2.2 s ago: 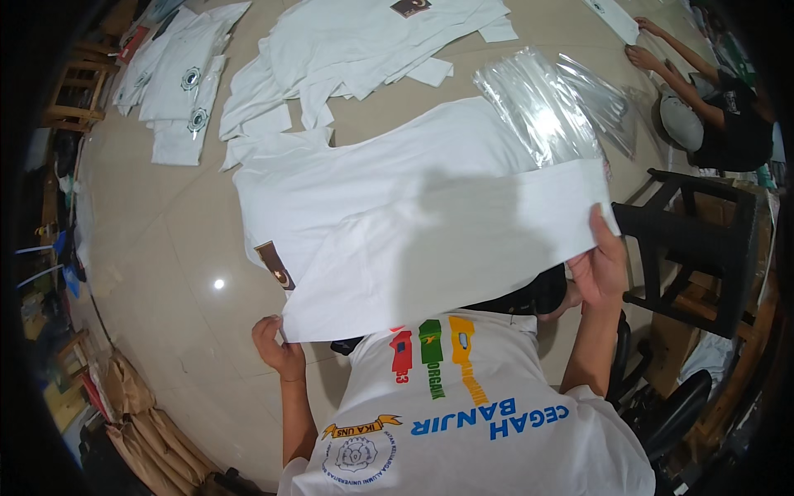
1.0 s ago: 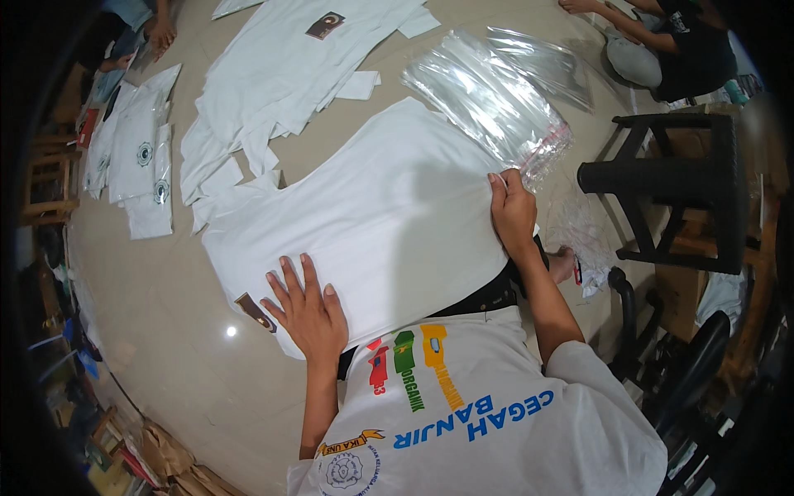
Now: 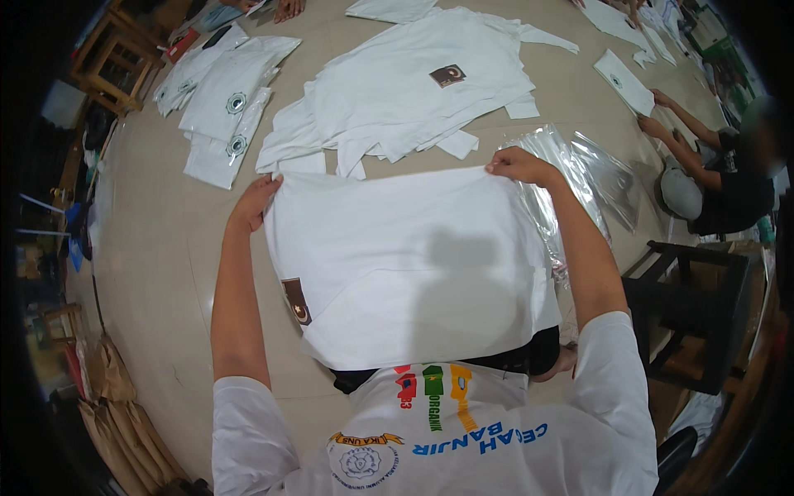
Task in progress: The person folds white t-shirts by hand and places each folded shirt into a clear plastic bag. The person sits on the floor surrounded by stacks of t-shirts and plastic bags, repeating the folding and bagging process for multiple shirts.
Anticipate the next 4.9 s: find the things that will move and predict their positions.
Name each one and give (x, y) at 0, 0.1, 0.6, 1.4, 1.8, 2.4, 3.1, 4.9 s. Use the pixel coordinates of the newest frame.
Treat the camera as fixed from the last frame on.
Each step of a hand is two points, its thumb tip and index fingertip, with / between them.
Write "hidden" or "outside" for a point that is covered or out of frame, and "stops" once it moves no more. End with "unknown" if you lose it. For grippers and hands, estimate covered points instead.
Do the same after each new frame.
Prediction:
white long-sleeved t-shirt with green logo: (409, 267) (410, 263) (411, 261) (399, 288) (397, 295) (404, 290) (403, 302) (381, 319)
left hand: (283, 176)/(288, 177) (280, 171)/(285, 171) (246, 181)/(250, 176) (284, 211)/(284, 225) (251, 193)/(263, 179) (301, 352)/(307, 349) (284, 277)/(288, 279) (273, 276)/(264, 250)
right hand: (486, 169)/(500, 174) (498, 165)/(513, 171) (569, 181)/(572, 177) (393, 221)/(392, 203) (298, 199)/(308, 203) (351, 332)/(357, 302) (349, 233)/(357, 217) (275, 282)/(286, 269)

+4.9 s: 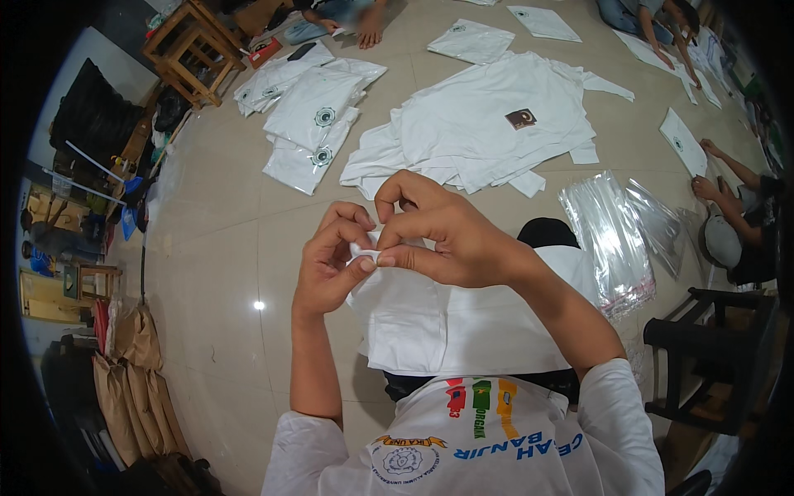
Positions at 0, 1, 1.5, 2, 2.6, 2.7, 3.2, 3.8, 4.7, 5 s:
white long-sleeved t-shirt with green logo: (469, 312) (458, 326) (456, 322) (476, 297) (481, 297) (482, 294) (473, 325) (469, 321) (480, 305) (471, 301)
left hand: (377, 266)/(370, 244) (344, 287)/(313, 271) (321, 253)/(346, 242) (317, 244)/(335, 231) (326, 237)/(340, 235) (337, 239)/(353, 240) (373, 296)/(387, 308) (356, 287)/(365, 296) (358, 292)/(361, 283) (361, 290)/(360, 286)
right hand: (387, 267)/(397, 259) (376, 295)/(395, 270) (366, 264)/(358, 233) (399, 258)/(392, 266) (388, 285)/(391, 285) (390, 279)/(393, 281) (397, 256)/(406, 268) (423, 277)/(424, 280) (408, 259)/(401, 249) (406, 270)/(414, 255)

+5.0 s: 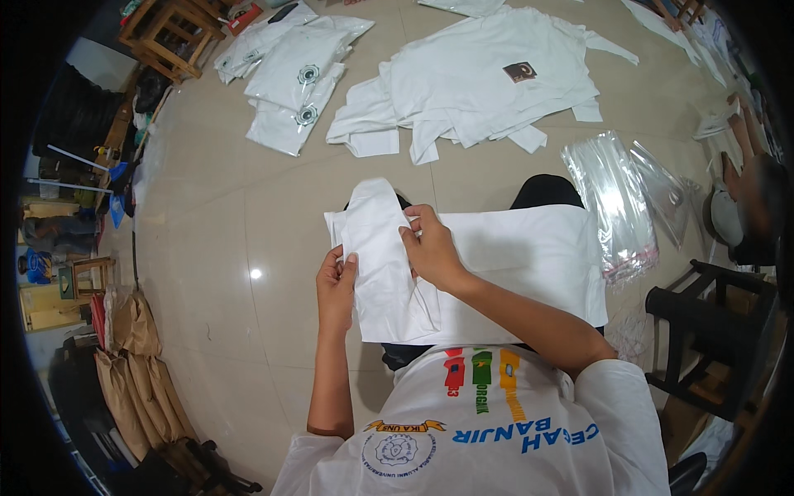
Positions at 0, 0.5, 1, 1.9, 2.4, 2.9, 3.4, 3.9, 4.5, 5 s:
white long-sleeved t-shirt with green logo: (471, 263) (472, 275) (468, 274) stops
left hand: (353, 254)/(352, 249) (343, 268)/(352, 273) (348, 301)/(365, 304) (350, 309)/(363, 318) (358, 313)/(363, 317) (368, 332)/(375, 333) (365, 328)/(370, 331) (354, 326)/(363, 327) (364, 336)/(374, 335) (372, 339)/(380, 341)
right hand: (400, 230)/(409, 213) (399, 276)/(417, 241) (416, 304)/(425, 271) (419, 342)/(427, 295) (420, 334)/(430, 323) (417, 327)/(434, 334) stops

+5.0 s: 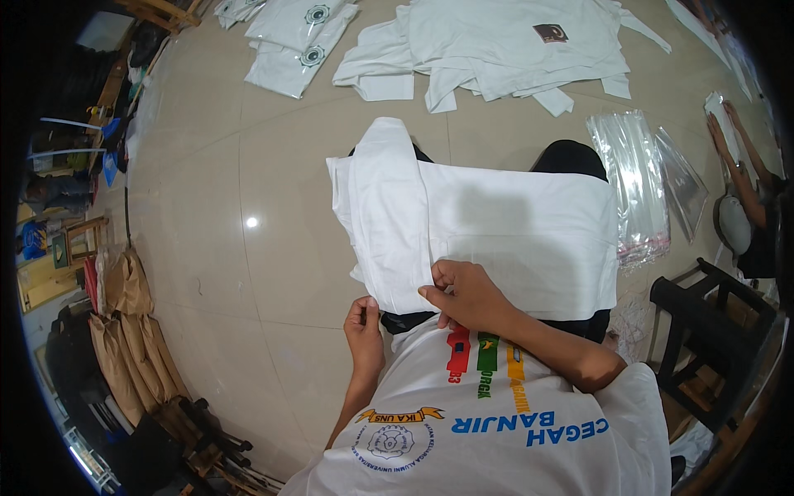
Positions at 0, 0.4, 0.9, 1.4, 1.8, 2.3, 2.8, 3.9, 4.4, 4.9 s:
left hand: (370, 299)/(378, 302) (344, 299)/(349, 304) (331, 302)/(339, 302) (360, 292)/(360, 285) (345, 174)/(343, 180) (362, 143)/(351, 139) (369, 140)/(352, 124) (309, 179)/(303, 169) (340, 155)/(335, 155) (309, 156)/(326, 160)
right hand: (424, 291)/(440, 296) (429, 289)/(440, 293) (434, 283)/(441, 287) (432, 299)/(439, 278) (412, 157)/(426, 138) (401, 126)/(406, 117) (403, 127)/(422, 112) (386, 174)/(388, 162) (386, 157)/(403, 152) (384, 154)/(403, 149)

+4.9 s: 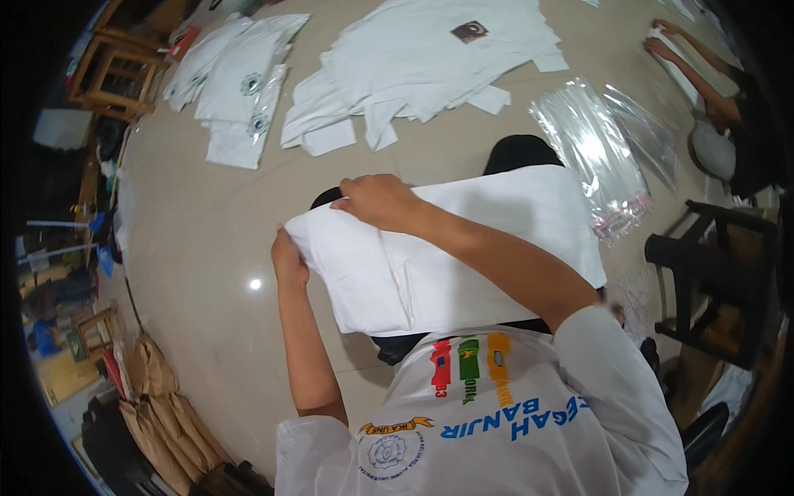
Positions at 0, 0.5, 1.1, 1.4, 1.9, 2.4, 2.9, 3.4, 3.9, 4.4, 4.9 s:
white long-sleeved t-shirt with green logo: (444, 263) (453, 267) (457, 253) (464, 252) (484, 248) (487, 249) (481, 249) (470, 252) (459, 172) (363, 239) (372, 239)
left hand: (278, 223)/(294, 222) (277, 218)/(287, 226) (342, 221)/(323, 194) (344, 217)/(319, 193) (563, 181)/(549, 155) (579, 182)/(572, 168) (574, 171)/(581, 187) (569, 187)/(569, 169) (550, 8)/outside (278, 238)/(275, 224) (329, 249)/(312, 231)
right hand: (336, 208)/(353, 197) (333, 210)/(352, 198) (342, 198)/(363, 198) (407, 163)/(425, 155) (584, 277)/(568, 288) (591, 271)/(586, 261) (589, 288)/(589, 271) (598, 279)/(596, 266) (639, 133)/(625, 128) (398, 303)/(363, 287) (387, 323)/(362, 312)

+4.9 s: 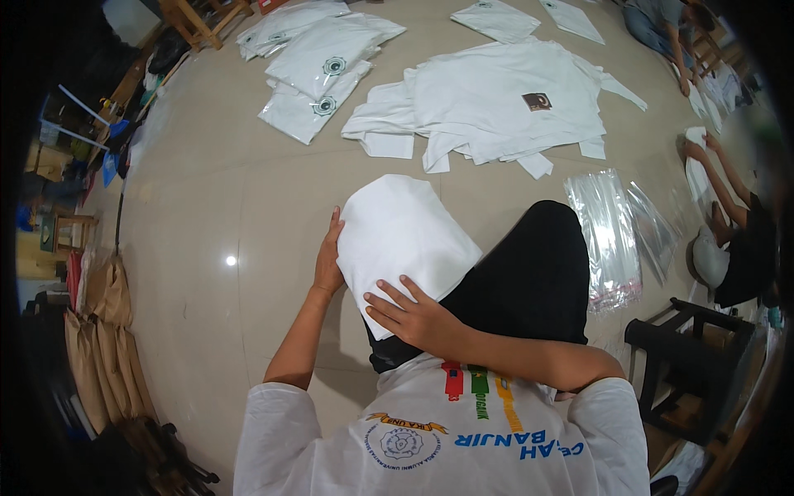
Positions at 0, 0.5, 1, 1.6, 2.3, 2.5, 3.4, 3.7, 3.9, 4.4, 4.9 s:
white long-sleeved t-shirt with green logo: (403, 248) (397, 221) (554, 261) (542, 283) (536, 289) (524, 287) (532, 285) (533, 286) (535, 285) (539, 291) (536, 285)
left hand: (353, 245)/(346, 221) (334, 201)/(332, 189) (510, 171)/(491, 156) (479, 300)/(464, 302) (484, 252)/(471, 252) (485, 224)/(477, 233) (483, 254)/(481, 269) (484, 260)/(474, 264) (471, 275)/(464, 275) (459, 306)/(451, 292) (516, 338)/(525, 291)
right hand: (395, 327)/(376, 309) (467, 246)/(460, 221) (633, 235)/(619, 227) (579, 324)/(588, 320) (595, 261)/(599, 267) (587, 235)/(588, 248) (581, 314)/(592, 306) (576, 330)/(588, 321) (576, 343)/(588, 334) (586, 346)/(602, 338) (549, 331)/(573, 306)

